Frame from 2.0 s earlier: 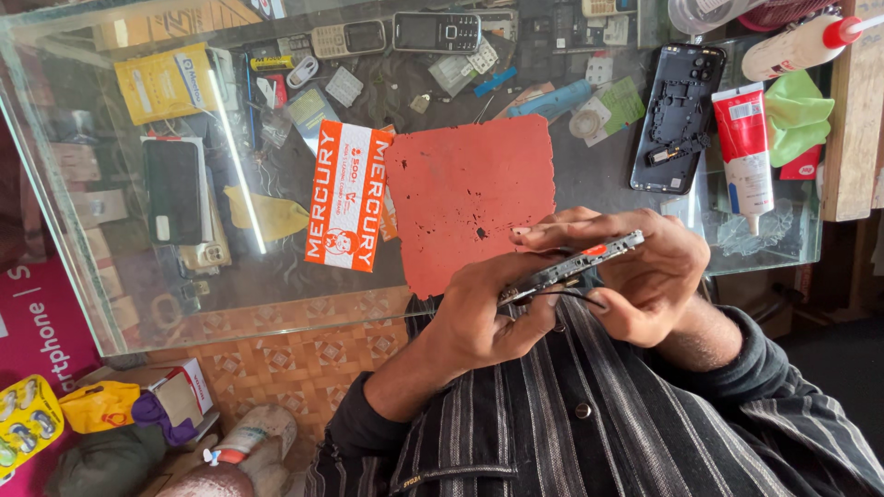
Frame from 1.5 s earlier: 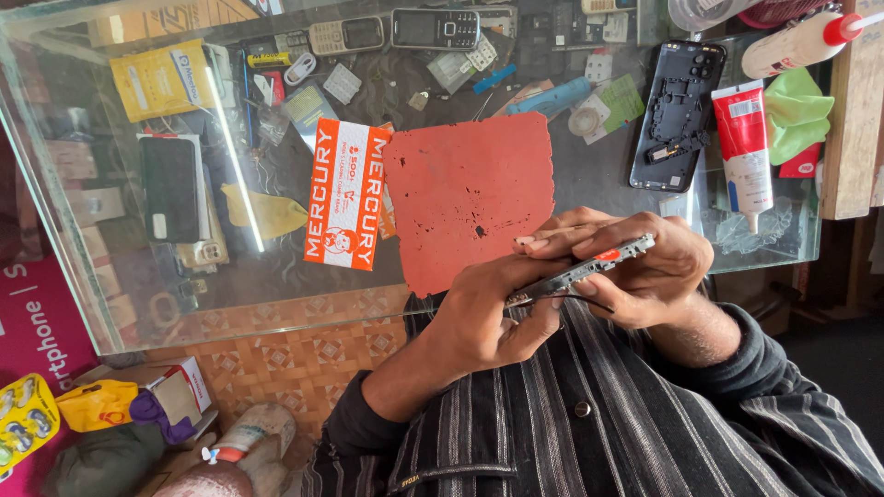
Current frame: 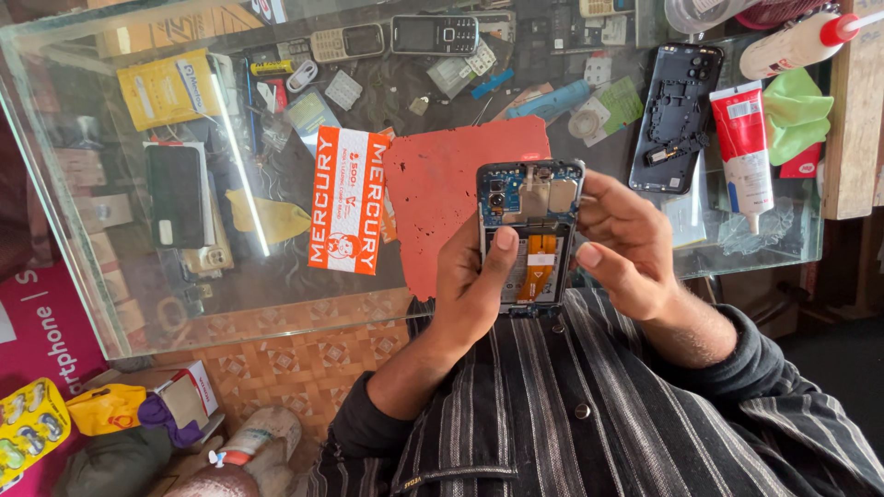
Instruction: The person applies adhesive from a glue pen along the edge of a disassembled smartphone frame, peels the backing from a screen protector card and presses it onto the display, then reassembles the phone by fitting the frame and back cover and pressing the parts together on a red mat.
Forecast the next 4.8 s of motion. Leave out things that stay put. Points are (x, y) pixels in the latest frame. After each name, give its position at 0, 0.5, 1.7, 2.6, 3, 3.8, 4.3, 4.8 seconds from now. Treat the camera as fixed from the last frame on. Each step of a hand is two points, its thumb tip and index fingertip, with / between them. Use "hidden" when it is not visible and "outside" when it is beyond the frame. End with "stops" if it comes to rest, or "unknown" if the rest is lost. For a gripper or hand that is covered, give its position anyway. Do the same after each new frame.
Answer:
disassembled smartphone: (528, 237) (535, 240) (539, 239) (531, 232) (483, 175) (485, 210) (504, 218) (507, 220)
left hand: (509, 229)/(531, 215) (529, 252)/(520, 243) (538, 258)/(526, 240) (527, 243)/(519, 239) (412, 195)/(475, 161) (473, 197)/(451, 177) (507, 201)/(482, 182) (513, 205)/(489, 182)
right hand: (585, 245)/(560, 165) (581, 231)/(566, 194) (578, 233)/(564, 202) (564, 216)/(559, 192) (504, 280)/(478, 228) (553, 231)/(524, 206) (535, 215)/(539, 219) (541, 217)/(546, 221)

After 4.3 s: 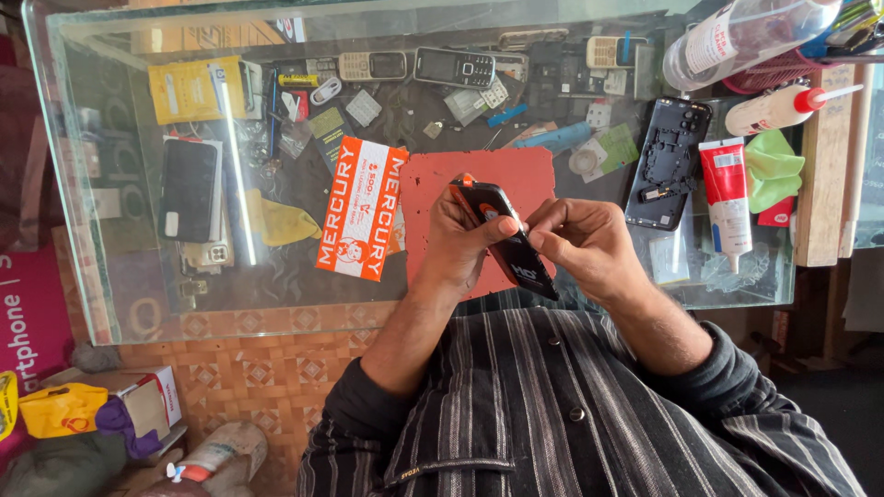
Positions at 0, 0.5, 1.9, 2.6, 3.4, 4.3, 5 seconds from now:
left hand: (512, 222)/(489, 203) (517, 227)/(495, 204) (506, 216)/(496, 207) (507, 219)/(496, 209) (507, 218)/(499, 211) (508, 218)/(500, 213) (531, 192)/(512, 190)

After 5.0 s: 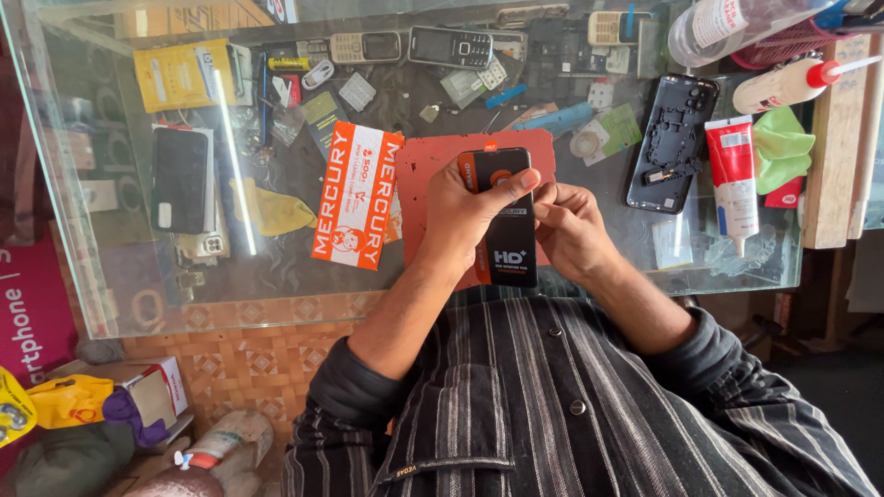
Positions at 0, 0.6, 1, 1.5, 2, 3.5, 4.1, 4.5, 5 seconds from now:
disassembled smartphone: (506, 217) (504, 212) (504, 212) (506, 211) (507, 210) (499, 193) (517, 190) (516, 181) (492, 200)
left hand: (531, 176)/(511, 175) (534, 172)/(511, 174) (534, 171)/(512, 173) (532, 172)/(509, 172) (533, 171)/(512, 173) (509, 154)/(494, 154) (484, 175)/(480, 149) (409, 197)/(399, 188) (407, 217)/(402, 205)
right hand: (541, 209)/(543, 219) (537, 204)/(539, 213) (537, 204)/(539, 213) (538, 202)/(541, 214) (538, 202)/(541, 214) (511, 219)/(518, 186) (532, 209)/(537, 188) (532, 198)/(546, 183) (505, 233)/(496, 217)

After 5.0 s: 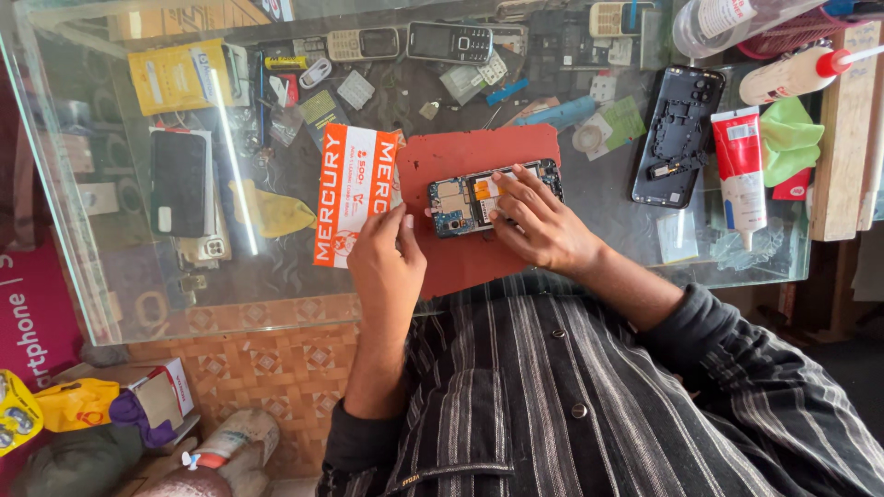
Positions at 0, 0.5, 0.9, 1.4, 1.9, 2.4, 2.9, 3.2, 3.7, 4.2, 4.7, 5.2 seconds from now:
disassembled smartphone: (495, 197) (514, 193) (516, 194) (516, 194) (516, 194) (516, 194) (516, 194) (516, 194) (513, 193) (492, 207) stops
small black speaker module: (674, 166) (674, 166) (660, 170) (676, 143) (656, 156) (677, 176) (720, 175) (678, 186) (560, 189) (544, 194) stops
left hand: (408, 216)/(403, 204) (468, 221)/(424, 184) (491, 232)/(447, 174) (468, 219)/(431, 183) (562, 203)/(547, 160) (681, 170)/(689, 157) (644, 161)/(679, 138) (594, 148)/(596, 136) (530, 233)/(531, 179) (511, 236)/(518, 183) (512, 237)/(526, 177) (513, 242)/(526, 182)
right hand: (508, 230)/(498, 215) (528, 239)/(510, 221) (666, 188)/(665, 161) (675, 154)/(679, 146) (665, 160)/(661, 156) (674, 175)/(675, 174) (715, 186)/(721, 181) (661, 194)/(670, 177) (566, 214)/(578, 182) (546, 218)/(551, 199) (533, 223)/(537, 202) (533, 228)/(535, 203)

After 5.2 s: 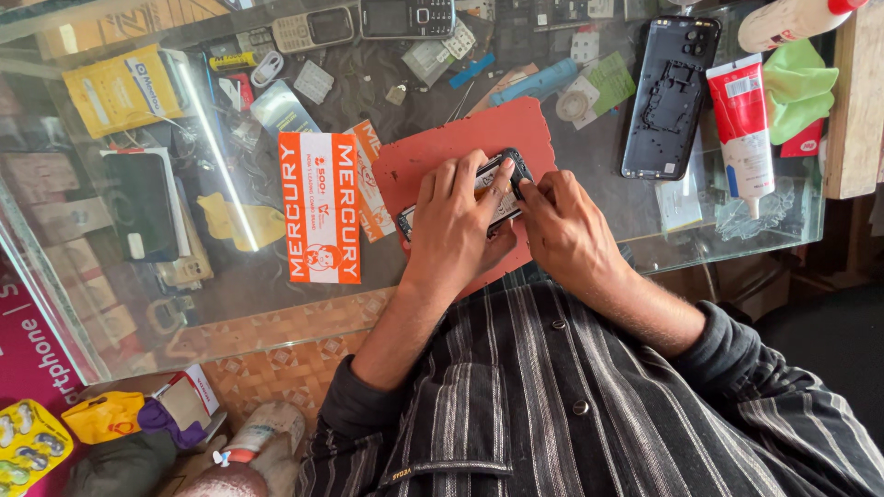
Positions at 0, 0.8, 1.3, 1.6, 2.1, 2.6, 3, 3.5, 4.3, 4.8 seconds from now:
left hand: (502, 228)/(508, 164) (505, 227)/(507, 162) (500, 225)/(507, 160) (501, 225)/(508, 160) (500, 223)/(506, 160) (503, 217)/(508, 151) (506, 184)/(504, 143) (509, 184)/(494, 146) (528, 210)/(506, 165) (529, 213)/(508, 167)
right hand: (521, 211)/(521, 184) (534, 214)/(523, 182) (540, 198)/(544, 177) (540, 203)/(540, 176) (534, 199)/(542, 179) (538, 192)/(543, 175) (538, 195)/(540, 171) (522, 160)/(545, 170) (525, 141)/(533, 147) (513, 153)/(530, 155)

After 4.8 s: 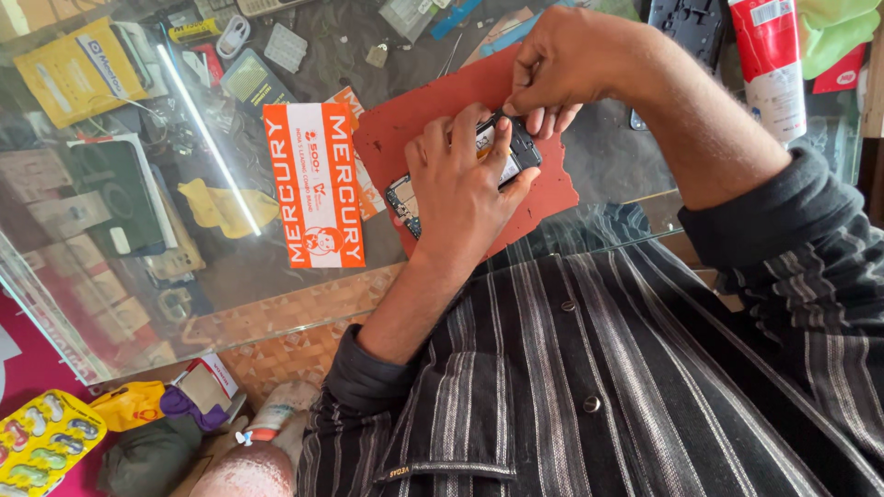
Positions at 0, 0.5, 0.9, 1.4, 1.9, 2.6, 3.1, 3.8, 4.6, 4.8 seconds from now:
small black speaker module: (522, 144) (521, 144) (514, 134) (513, 135) (596, 149) (602, 170) (603, 170) (580, 148) (543, 142) (520, 127)
left hand: (530, 177)/(504, 128) (529, 175)/(503, 128) (521, 180)/(476, 99) (524, 182)/(493, 112) (517, 190)/(484, 117) (516, 185)/(482, 108) (504, 174)/(461, 105) (507, 172)/(478, 119) stops
right hand: (509, 112)/(527, 113) (502, 105)/(525, 111) (519, 86)/(526, 95) (524, 148)/(517, 98) (591, 166)/(616, 179) (594, 186)/(621, 194) (588, 192)/(624, 210) (568, 162)/(583, 129) (536, 158)/(523, 133) (519, 145)/(512, 129)

